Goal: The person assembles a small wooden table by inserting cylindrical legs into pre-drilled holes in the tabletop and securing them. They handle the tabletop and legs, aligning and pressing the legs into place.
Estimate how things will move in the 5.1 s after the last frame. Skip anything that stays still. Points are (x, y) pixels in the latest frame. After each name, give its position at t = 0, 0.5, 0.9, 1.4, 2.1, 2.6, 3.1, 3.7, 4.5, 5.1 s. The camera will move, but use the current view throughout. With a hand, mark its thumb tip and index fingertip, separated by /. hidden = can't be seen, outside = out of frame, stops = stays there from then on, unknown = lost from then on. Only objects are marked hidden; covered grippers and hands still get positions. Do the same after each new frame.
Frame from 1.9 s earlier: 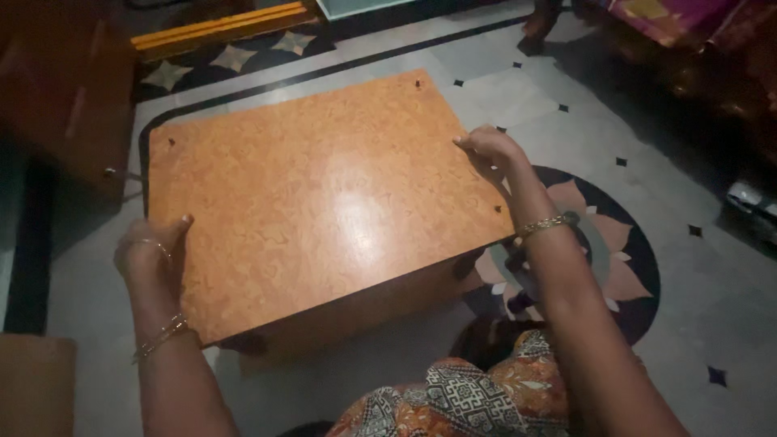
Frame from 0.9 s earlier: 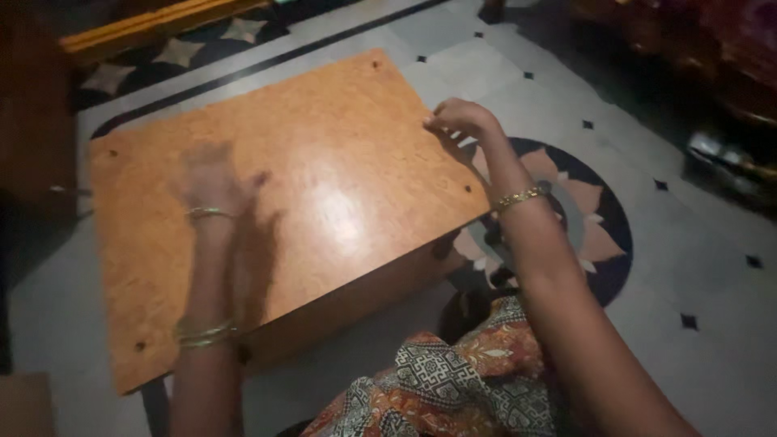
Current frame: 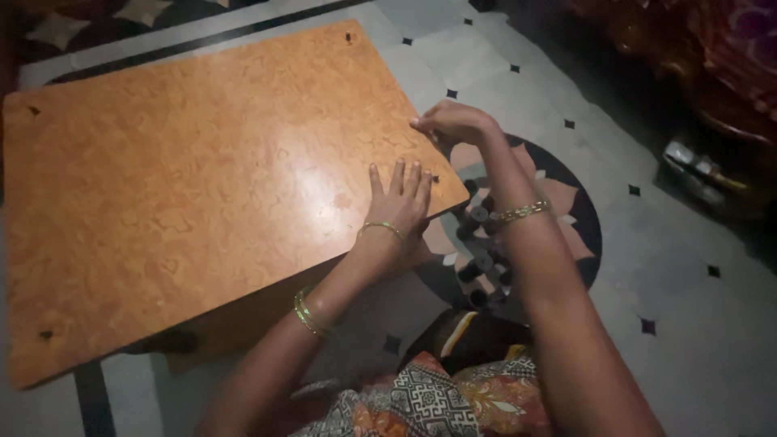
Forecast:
orange laminated wooden tabletop: (225, 182) (231, 176) (229, 180) (260, 179) (241, 192) (227, 184) (188, 205) (224, 194) (239, 187) (229, 187)
left hand: (428, 223)/(430, 163) (432, 250)/(426, 187) (433, 246)/(434, 184) (192, 228)/(167, 216) (53, 304)/(61, 325) (101, 325)/(97, 300) (117, 323)/(119, 315) (55, 329)/(65, 306) (355, 183)/(340, 166) (395, 183)/(362, 151)
right hand: (411, 122)/(425, 139) (407, 125)/(422, 138) (406, 121)/(419, 122) (224, 216)/(223, 184) (132, 365)/(85, 332) (116, 340)/(82, 324) (103, 338)/(81, 328) (165, 242)/(167, 207) (404, 101)/(407, 114) (403, 117)/(414, 134)

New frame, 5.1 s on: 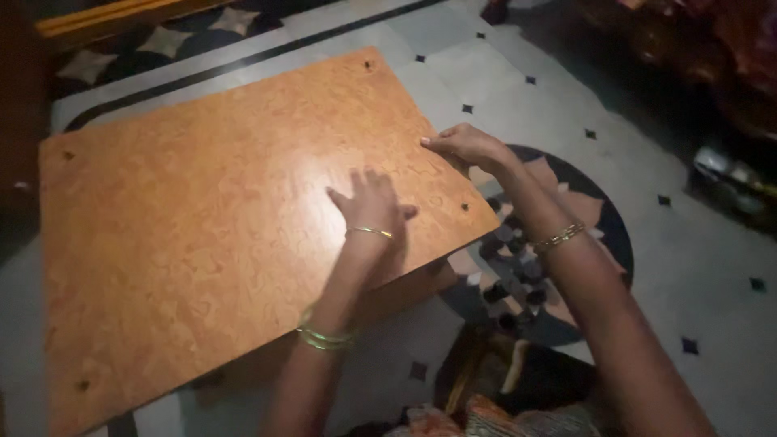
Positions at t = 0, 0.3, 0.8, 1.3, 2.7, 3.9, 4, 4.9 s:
orange laminated wooden tabletop: (249, 218) (252, 208) (278, 194) (293, 191) (290, 190) (304, 199) (290, 199) (265, 202)
left hand: (417, 210)/(382, 177) (464, 216)/(437, 177) (468, 209)/(449, 186) (480, 238)/(469, 238) (459, 251)/(433, 246) (480, 250)/(471, 207) (445, 241)/(430, 207) (133, 268)/(92, 243)
right hand: (422, 142)/(433, 157) (441, 162)/(458, 175) (451, 166)/(457, 180) (458, 181)/(457, 187) (457, 171)/(455, 185) (445, 155)/(449, 160) (442, 158)/(453, 148) (298, 196)/(310, 172)

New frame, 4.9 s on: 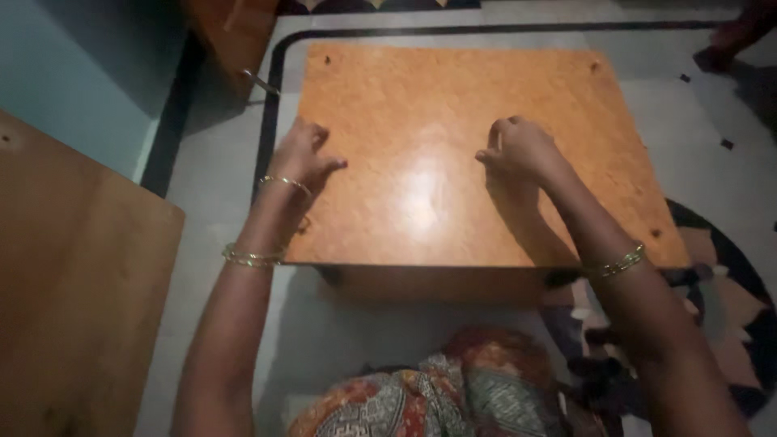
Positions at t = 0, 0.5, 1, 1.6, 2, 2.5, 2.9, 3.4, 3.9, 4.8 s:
orange laminated wooden tabletop: (467, 152) (480, 166) (479, 177) (465, 165) (464, 168) (464, 156) (469, 167) (447, 153) (445, 170) (449, 171)
left hand: (345, 164)/(325, 134) (336, 157)/(314, 119) (325, 113)/(324, 102) (342, 108)/(349, 107) (345, 118)/(348, 112) (320, 96)/(331, 105) (337, 104)/(323, 103) (341, 75)/(326, 78) (343, 51)/(331, 69) (342, 53)/(329, 70)
right hand: (479, 158)/(496, 142) (380, 104)/(386, 83) (344, 69)/(341, 63) (341, 85)/(355, 84) (348, 91)/(357, 87) (344, 76)/(349, 72) (435, 77)/(448, 63) (588, 103)/(610, 101) (587, 69)/(583, 82) (595, 65)/(598, 75)

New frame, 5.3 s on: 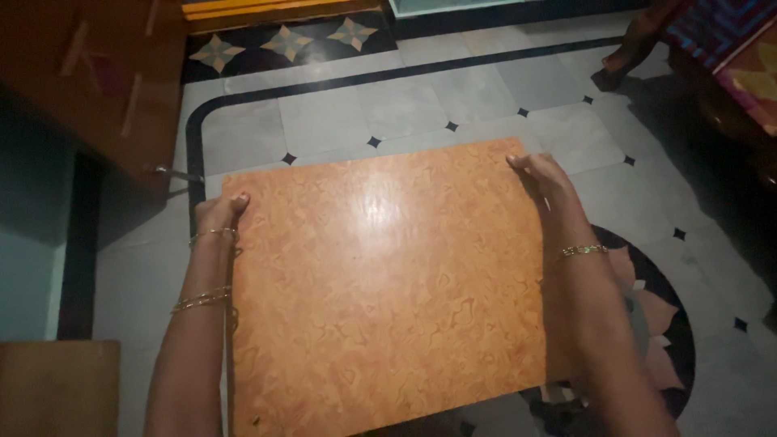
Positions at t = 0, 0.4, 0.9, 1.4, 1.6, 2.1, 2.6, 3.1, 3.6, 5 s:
orange laminated wooden tabletop: (391, 289) (391, 288) (396, 274) (397, 285) (399, 294) (384, 306) (389, 293) (385, 300) (390, 295) (398, 299)
left hand: (246, 194)/(240, 203) (243, 192)/(238, 207) (240, 266)/(242, 272) (244, 385)/(243, 375) (248, 408)/(249, 405) (242, 401)/(238, 421) (245, 399)/(242, 400) (241, 406)/(238, 408) (236, 400)/(230, 396) (221, 414)/(226, 424)
right hand: (509, 158)/(511, 162) (509, 153)/(517, 159) (529, 204)/(535, 205) (549, 283)/(565, 272) (564, 308)/(577, 304) (579, 326)/(570, 306) (577, 320)/(574, 303) (573, 318)/(574, 321) (570, 316)/(574, 319) (467, 338)/(485, 307)

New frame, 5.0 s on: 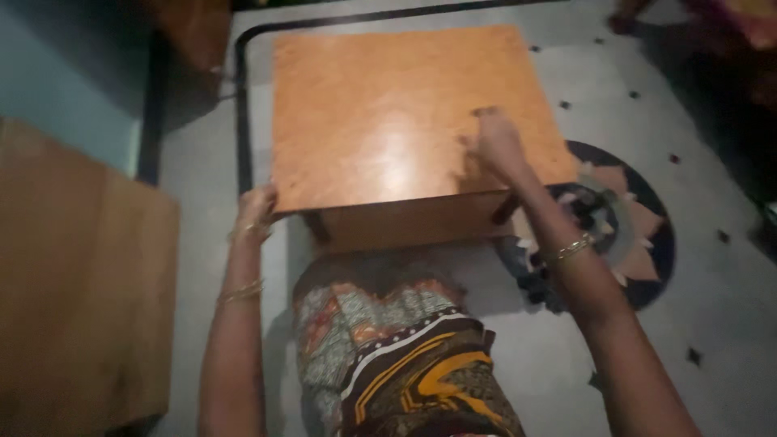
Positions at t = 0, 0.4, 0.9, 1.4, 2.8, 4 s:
orange laminated wooden tabletop: (410, 115) (416, 109) (407, 111) (409, 110) (405, 138) (413, 130)
left hand: (274, 183)/(277, 193) (265, 188)/(280, 190) (294, 197)/(288, 188) (297, 200)/(289, 196) (293, 53)/(277, 55) (297, 63)/(287, 77)
right hand: (460, 139)/(476, 114) (315, 214)/(297, 181) (303, 217)/(290, 172) (305, 221)/(286, 168) (522, 38)/(521, 50) (515, 43)/(520, 59)

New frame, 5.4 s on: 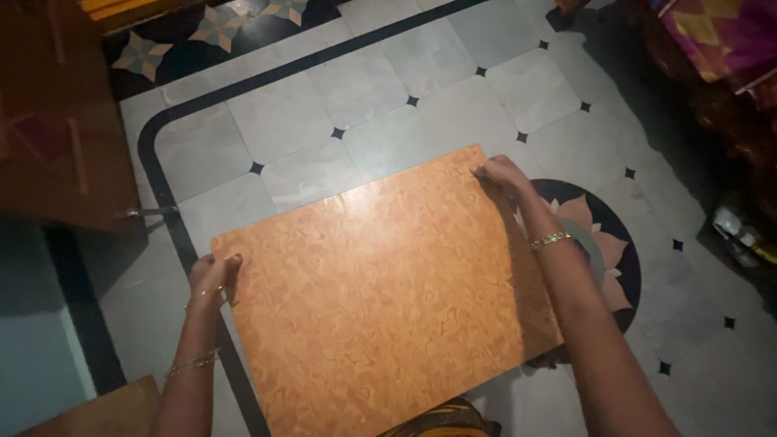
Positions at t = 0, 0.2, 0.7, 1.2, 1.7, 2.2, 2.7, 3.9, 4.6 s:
orange laminated wooden tabletop: (388, 303) (388, 302) (382, 304) (381, 295) (381, 313) (395, 309) (385, 315) (385, 298) (382, 283)
left hand: (237, 256)/(234, 259) (237, 256)/(235, 257) (236, 255)/(229, 254) (242, 279)/(218, 272) (298, 391)/(266, 382) (267, 416)/(271, 402) (274, 417)/(270, 414) (255, 367)/(246, 366) (248, 282)/(240, 287)
right hand: (475, 168)/(481, 177) (480, 170)/(479, 175) (477, 172)/(478, 177) (488, 195)/(497, 193) (526, 293)/(530, 290) (531, 309)/(539, 309) (532, 307)/(528, 296) (518, 247)/(519, 251) (497, 184)/(505, 206)

